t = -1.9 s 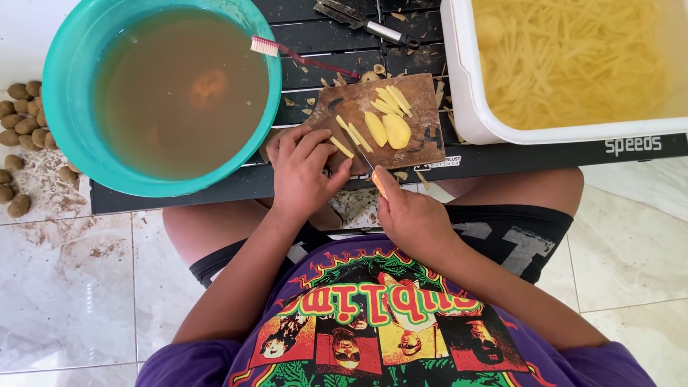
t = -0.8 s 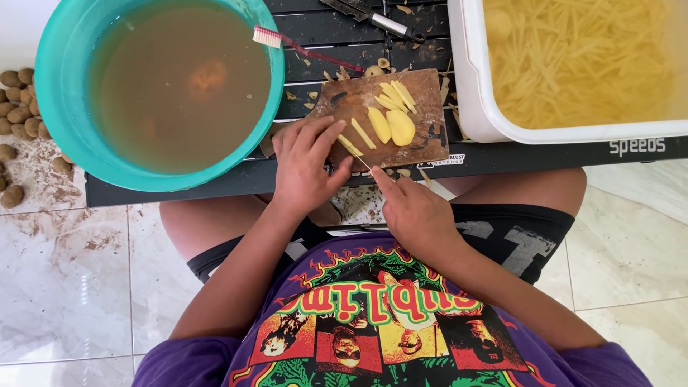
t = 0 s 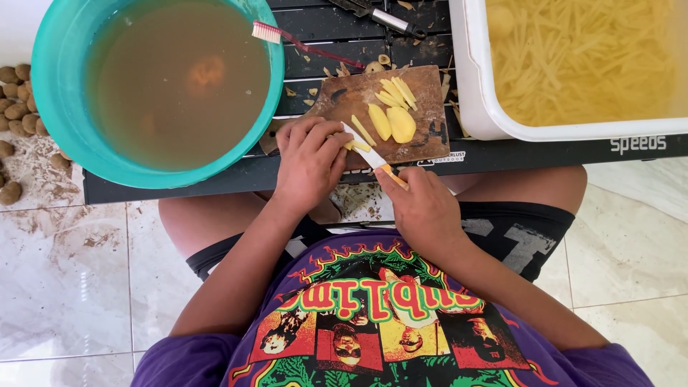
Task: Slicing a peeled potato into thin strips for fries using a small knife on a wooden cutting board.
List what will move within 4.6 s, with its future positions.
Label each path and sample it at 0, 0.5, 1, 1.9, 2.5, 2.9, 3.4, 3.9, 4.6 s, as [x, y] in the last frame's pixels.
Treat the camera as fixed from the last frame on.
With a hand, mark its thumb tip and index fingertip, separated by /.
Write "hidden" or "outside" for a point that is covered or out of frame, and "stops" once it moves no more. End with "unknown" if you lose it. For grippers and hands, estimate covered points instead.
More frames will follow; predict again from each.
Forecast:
small knife with orange handle: [382, 166] [392, 157] [387, 156] [385, 157] [390, 155] [377, 166] [385, 163] [375, 171] [385, 171]
left hand: [346, 148]/[351, 138] [358, 168]/[361, 136] [356, 171]/[357, 126] [360, 170]/[359, 129] [358, 161]/[346, 128] [349, 159]/[341, 140] [351, 164]/[347, 135] [339, 160]/[333, 149] [347, 165]/[340, 151]
right hand: [398, 191]/[380, 176] [402, 183]/[401, 153] [395, 180]/[391, 151] [394, 181]/[390, 154] [398, 178]/[396, 152] [387, 189]/[380, 163] [394, 185]/[391, 158] [386, 193]/[383, 167] [394, 193]/[392, 167]

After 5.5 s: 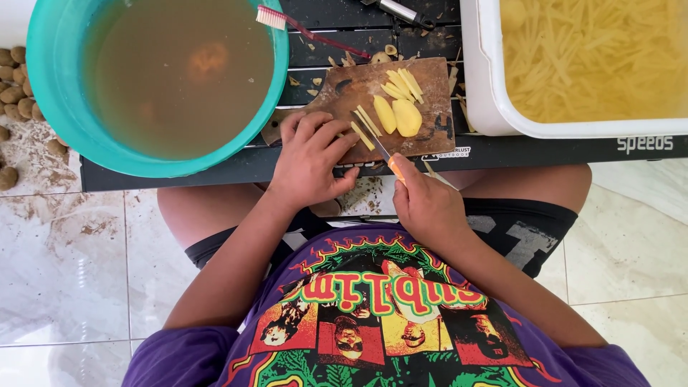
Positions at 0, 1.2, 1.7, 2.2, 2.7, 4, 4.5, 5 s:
small knife with orange handle: [390, 161] [387, 161] [391, 162] [396, 172] [390, 163] [391, 164] [380, 158] [370, 155]
left hand: [358, 167]/[358, 138] [351, 165]/[358, 120] [356, 167]/[361, 126] [362, 165]/[357, 132] [362, 175]/[361, 134] [336, 144]/[329, 128] [349, 145]/[337, 131] [351, 146]/[341, 135]
right hand: [401, 185]/[397, 158] [399, 185]/[393, 162] [399, 185]/[398, 156] [411, 201]/[404, 178] [403, 188]/[390, 167] [402, 186]/[397, 161] [391, 183]/[385, 155] [380, 181]/[373, 152]

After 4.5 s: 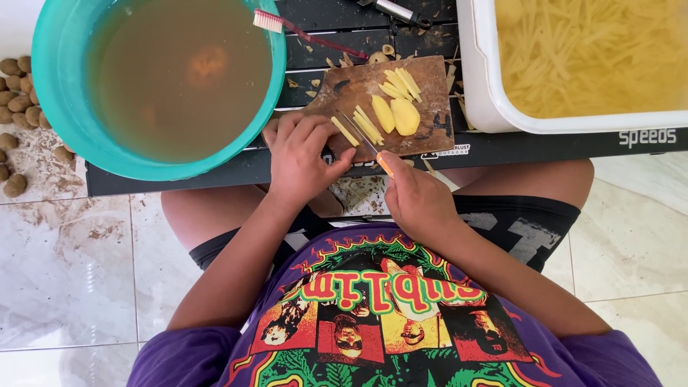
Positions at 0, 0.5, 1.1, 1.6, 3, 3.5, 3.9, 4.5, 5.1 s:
small knife with orange handle: [380, 157] [370, 154] [368, 154] [372, 154] [384, 167] [393, 167] [413, 150] stops
left hand: [349, 145]/[337, 131] [351, 146]/[340, 135] [352, 145]/[342, 114] [353, 146]/[343, 113] [354, 150]/[354, 145] [333, 133]/[337, 131] [336, 135]/[341, 133] [332, 138]/[336, 138] [343, 136]/[343, 135]
right hand: [391, 181]/[385, 154] [380, 180]/[373, 151] [378, 183]/[370, 154] [381, 184]/[373, 155] [395, 188]/[380, 172] [399, 186]/[400, 165] [422, 168]/[421, 145] [424, 163]/[418, 144] [420, 161]/[413, 146]

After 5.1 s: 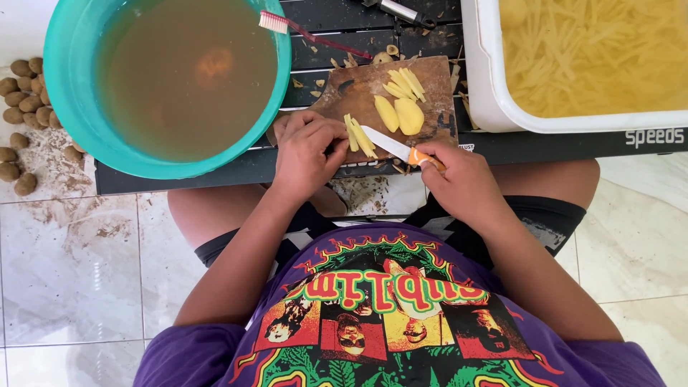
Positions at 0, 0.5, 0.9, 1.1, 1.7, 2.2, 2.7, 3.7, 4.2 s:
small knife with orange handle: [413, 156] [419, 154] [419, 154] [422, 152] [416, 149] [560, 113] outside [469, 126] [459, 121]
bunch of thin potato strips: [359, 137] [362, 137] [363, 137] [364, 133] [364, 130] [508, 42] hidden hidden hidden
narrow potato slice: [386, 113] [386, 113] [386, 113] [386, 113] [386, 113] [386, 113] [386, 113] [376, 127] [371, 133]
wide oval potato slice: [410, 116] [410, 116] [410, 116] [410, 116] [410, 116] [410, 116] [410, 116] [398, 131] [394, 125]
left hand: [347, 137]/[347, 137] [365, 160]/[351, 138] [376, 164]/[353, 129] [370, 154]/[353, 129] [371, 158]/[345, 121] [356, 150]/[346, 125] [355, 137]/[350, 122] [406, 149]/[405, 121] [390, 99]/[388, 100]
right hand: [423, 162]/[416, 148] [431, 161]/[423, 147] [429, 161]/[423, 147] [437, 157]/[426, 144] [431, 153]/[420, 141] [576, 128]/[570, 114] outside [474, 152]/[485, 137] [483, 137]/[482, 123]

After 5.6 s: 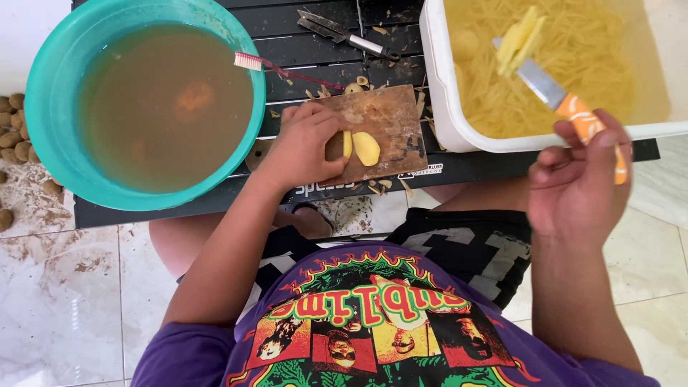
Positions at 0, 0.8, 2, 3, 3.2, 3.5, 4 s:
small knife with orange handle: [565, 103] [397, 169] [357, 178] [355, 172] [350, 170] [357, 183] [362, 175]
narrow potato slice: [347, 144] [332, 151] stops
left hand: [341, 159]/[348, 129] [345, 165]/[331, 138] [338, 158]/[332, 150] stops
right hand: [602, 130]/[597, 117] [415, 206]/[411, 188] [371, 211]/[360, 177] [367, 209]/[356, 173] [362, 205]/[351, 173] [370, 220]/[359, 184] [373, 206]/[366, 172]

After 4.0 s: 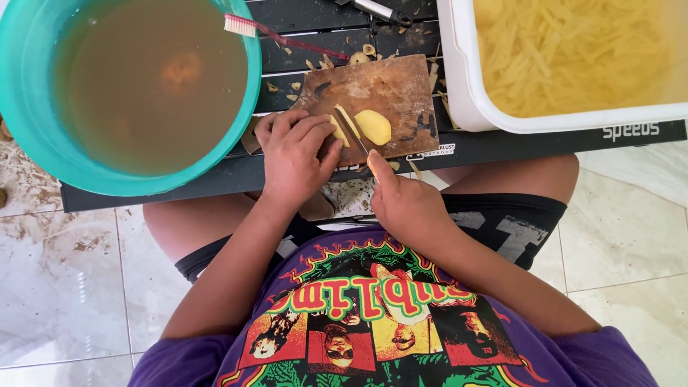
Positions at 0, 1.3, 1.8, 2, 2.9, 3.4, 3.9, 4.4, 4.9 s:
right hand: [381, 190]/[373, 154] [377, 199]/[365, 162] [377, 200]/[364, 163] [374, 199]/[361, 162] [380, 198]/[376, 160] [377, 195]/[373, 155] stops

